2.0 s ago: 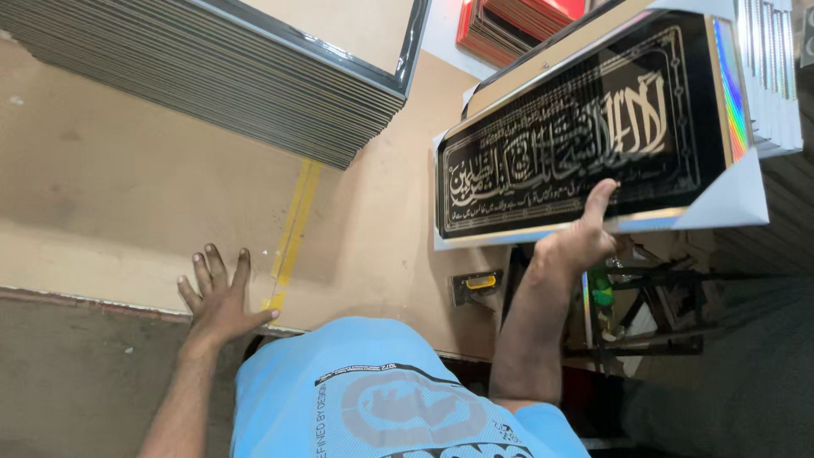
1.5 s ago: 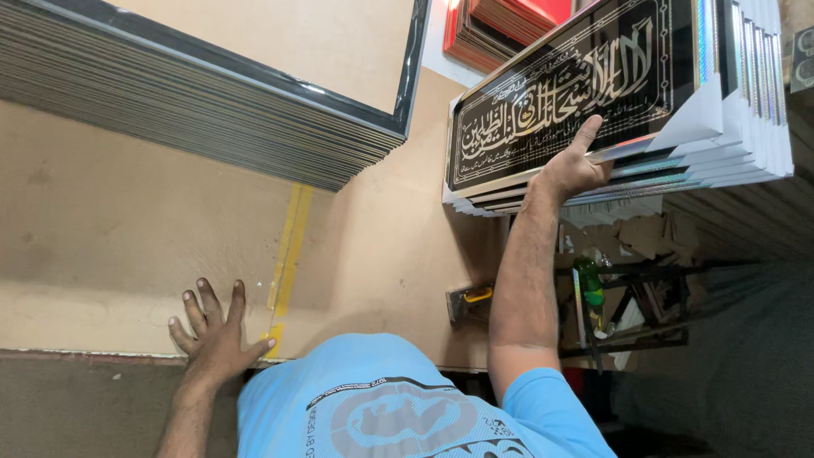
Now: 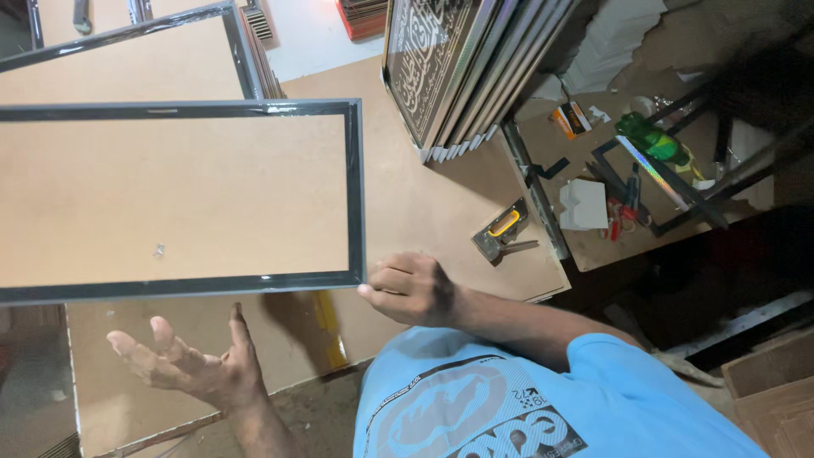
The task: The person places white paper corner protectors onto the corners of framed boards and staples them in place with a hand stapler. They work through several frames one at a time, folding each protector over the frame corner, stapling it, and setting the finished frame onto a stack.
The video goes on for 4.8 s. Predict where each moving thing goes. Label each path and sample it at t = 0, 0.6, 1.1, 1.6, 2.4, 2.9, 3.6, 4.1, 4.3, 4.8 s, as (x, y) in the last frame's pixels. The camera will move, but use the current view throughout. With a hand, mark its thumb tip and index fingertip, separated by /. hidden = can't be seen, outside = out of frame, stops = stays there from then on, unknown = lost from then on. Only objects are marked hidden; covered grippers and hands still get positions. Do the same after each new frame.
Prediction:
black-edged frame with brown backing: (172, 201) (238, 215) (348, 328) (355, 324) (342, 310) (348, 313) (366, 342) (376, 346) (379, 351) (386, 355)
metal stapler with yellow grip: (504, 233) (504, 233) (504, 233) (504, 233) (504, 233) (504, 233) (504, 233) (524, 257) (522, 264) (505, 268)
white paper corner protector: (584, 204) (584, 204) (584, 204) (581, 199) (438, 244) (452, 247) (465, 269) (476, 265) stops
left hand: (237, 308)/(159, 315) (251, 267)/(258, 256) (333, 352)/(340, 326) (431, 280)/(425, 271) (451, 242)/(444, 221) (462, 243)/(455, 235) (476, 274)/(474, 261) (489, 267)/(484, 272) (488, 279)/(475, 271) (486, 278)/(476, 274)
right hand: (372, 289)/(365, 287) (509, 238)/(511, 229) (604, 227)/(606, 215) (609, 199)/(607, 194) (468, 241)/(470, 235) (474, 244)/(471, 233) (471, 254)/(471, 236) (530, 269)/(526, 254) (516, 275)/(533, 265) (496, 282)/(515, 272)

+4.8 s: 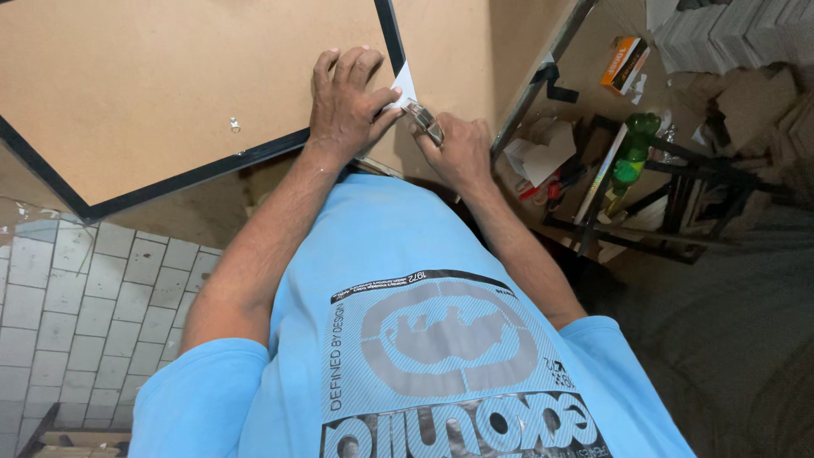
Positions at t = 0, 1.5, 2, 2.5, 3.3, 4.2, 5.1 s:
black-edged frame with brown backing: (191, 74) (156, 150) (290, 117) (674, 82) hidden (431, 225) (210, 30)
metal stapler with yellow grip: (426, 122) (486, 91) (486, 91) (486, 91) (486, 91) (486, 91) (447, 116)
white paper corner protector: (403, 87) hidden (473, 61) hidden hidden outside hidden
white paper corner protector: (541, 153) (541, 153) (541, 153) (605, 98) outside (535, 289) (373, 84)
right hand: (408, 126)/(434, 137) (404, 76)/(397, 31) (529, 178)/(549, 161) (628, 142)/(632, 137) (698, 49)/(795, 20) (501, 144)/(483, 150) (445, 127)/(458, 116)

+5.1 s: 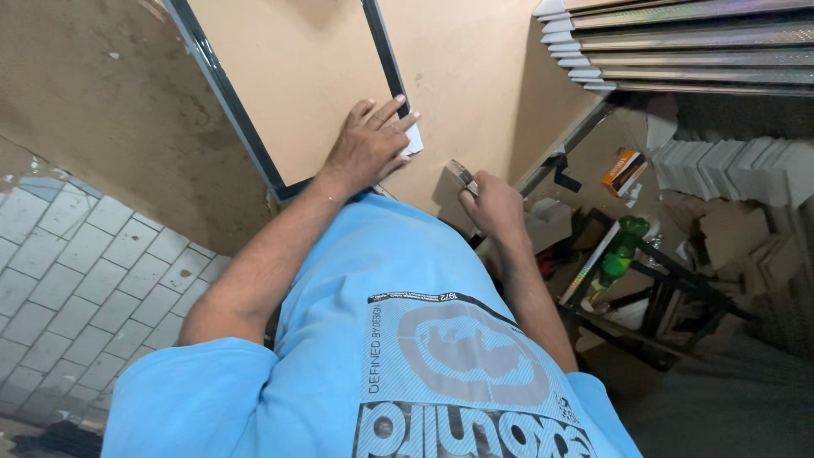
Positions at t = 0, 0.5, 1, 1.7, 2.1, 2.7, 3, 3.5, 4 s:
black-edged frame with brown backing: (293, 64) (291, 70) (289, 54) (313, 36) (411, 54) outside outside outside outside
metal stapler with yellow grip: (466, 179) (424, 162) (435, 166) (548, 179) stops
white paper corner protector: (411, 137) (411, 135) (407, 137) (447, 134) (486, 148) hidden hidden hidden hidden
white paper corner protector: (547, 224) (547, 224) (547, 224) (547, 224) (547, 224) (550, 230) (542, 167) (481, 110) (474, 143)
left hand: (412, 158)/(407, 142) (412, 155)/(413, 129) (402, 145)/(393, 111) (276, 41)/(261, 17) (408, 9)/(382, 13) (488, 125)/(516, 119) (489, 111)/(515, 96) (503, 115)/(558, 79) (491, 149)/(508, 131)
right hand: (462, 188)/(476, 182) (416, 172)/(439, 171) (419, 166)/(448, 170) (436, 160)/(462, 134) (525, 248)/(561, 238) (555, 252)/(552, 251) (550, 204)/(552, 202) (474, 135)/(485, 137) (479, 145)/(480, 144)

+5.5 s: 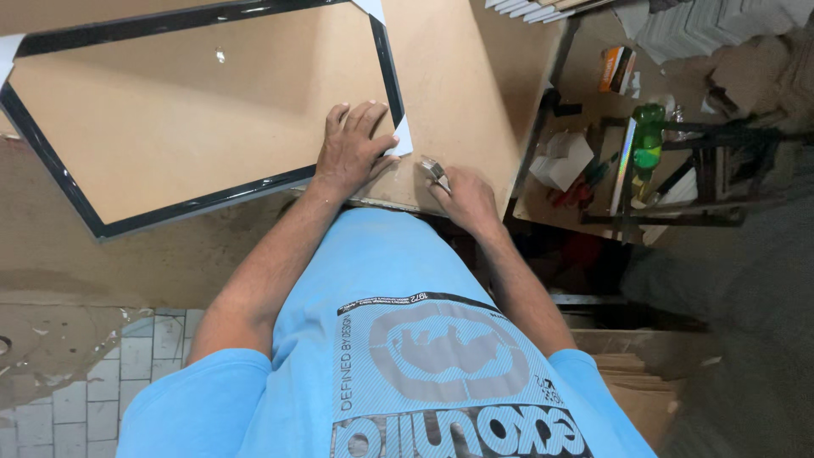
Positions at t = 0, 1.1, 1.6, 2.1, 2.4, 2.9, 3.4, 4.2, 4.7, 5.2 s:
black-edged frame with brown backing: (203, 108) (218, 95) (80, 171) (136, 144) (146, 123) (219, 73) (97, 1) outside (59, 199) (178, 133)
metal stapler with yellow grip: (436, 176) (455, 149) (448, 150) stops
white paper corner protector: (6, 53) outside outside hidden hidden hidden hidden hidden hidden (228, 303)
white paper corner protector: (371, 8) outside outside hidden hidden hidden hidden hidden hidden outside
white paper corner protector: (401, 140) (387, 132) (351, 108) (325, 102) (346, 102) hidden hidden hidden hidden outside
white paper corner protector: (562, 159) (562, 159) (562, 159) (562, 159) (562, 159) (568, 156) (811, 94) (416, 111) (404, 292) (374, 193)
left hand: (402, 160)/(400, 137) (140, 110)/(82, 89) (17, 381)/(1, 306) (61, 173)/(66, 139) (107, 134)/(106, 82) (245, 88)/outside (366, 63)/outside (342, 126)/(332, 59) (323, 295)/(340, 257) (352, 192)/(345, 199)
right hand: (420, 179)/(436, 179) (423, 148)/(448, 131) (346, 142)/(336, 126) (455, 148)/(489, 125) (513, 177)/(530, 159) (522, 168)/(526, 162) (500, 111)/(520, 70) (352, 125)/(367, 74) (270, 165)/(289, 175) (339, 140)/(343, 112)

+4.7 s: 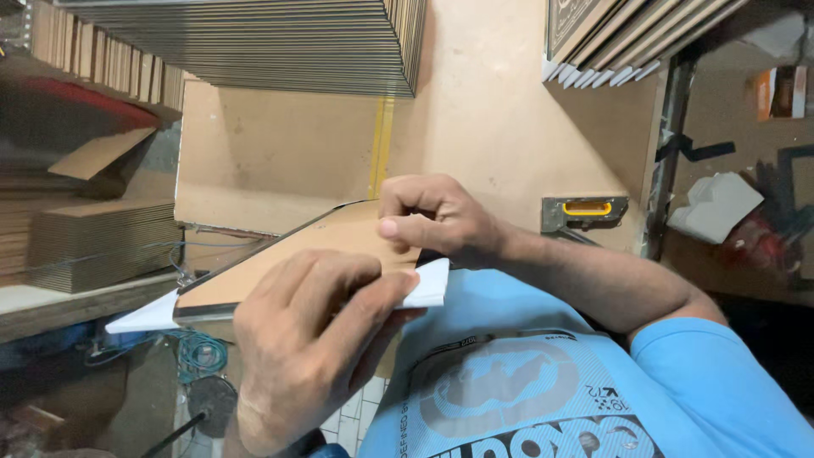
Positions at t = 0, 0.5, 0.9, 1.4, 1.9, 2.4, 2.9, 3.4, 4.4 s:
black-edged frame with brown backing: (299, 265) (369, 231) (375, 230) (405, 238) (405, 238) (406, 238) (398, 237) (402, 208) (402, 208)
metal stapler with yellow grip: (582, 214) (582, 214) (555, 229) (514, 236) (507, 239) (497, 242) (520, 237) (555, 226) (544, 166)
white paper corner protector: (145, 317) (392, 352) (427, 320) (435, 313) stops
white paper corner protector: (427, 285) (473, 243) (462, 232) (463, 240) (463, 241) (465, 237) (459, 247) hidden hidden
left hand: (407, 309)/(407, 274) (485, 260)/(479, 267) (488, 235)/(484, 239) (500, 239)/(483, 215) (498, 239)/(484, 230) (497, 242)/(485, 229) (499, 239)/(481, 224) (552, 244)/(542, 236) (500, 189)/(498, 182)
right hand: (391, 230)/(407, 238) (476, 219)/(477, 197) (560, 247)/(565, 225) (517, 242)/(539, 231) (507, 245)/(531, 235) (494, 247)/(516, 237) (520, 244)/(539, 233) (561, 224)/(562, 227) (621, 205)/(610, 189)

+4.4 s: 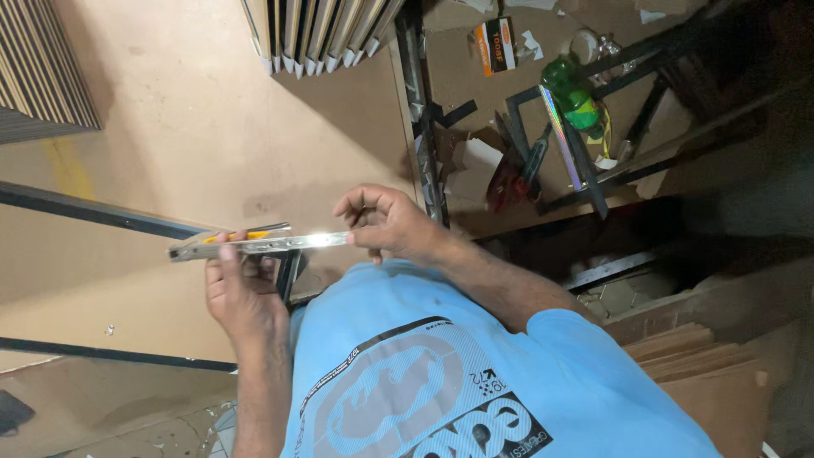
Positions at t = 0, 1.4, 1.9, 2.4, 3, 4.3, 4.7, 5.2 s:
metal stapler with yellow grip: (235, 243) (268, 240) (248, 254) (242, 256) (243, 253) (280, 228) (283, 236) (291, 249)
orange staple box: (495, 46) (480, 71) (468, 69) stops
small yellow paper slip: hidden hidden (476, 71) (499, 75) (461, 112) stops
strip of metal staples: hidden hidden hidden hidden hidden (280, 224) (288, 207) hidden
left hand: (227, 251)/(227, 238) (257, 248)/(254, 238) (247, 255)/(244, 245) (245, 258)/(242, 247) (245, 256)/(242, 244) (337, 236)/(311, 196) (328, 234)/(310, 201) (355, 241)/(346, 215)
right hand: (353, 233)/(342, 214) (469, 75)/(488, 55) (473, 60)/(483, 52) (493, 55)/(495, 57) (479, 64)/(476, 57) (329, 236)/(325, 236) (338, 266)/(312, 218) (408, 214)/(312, 178)

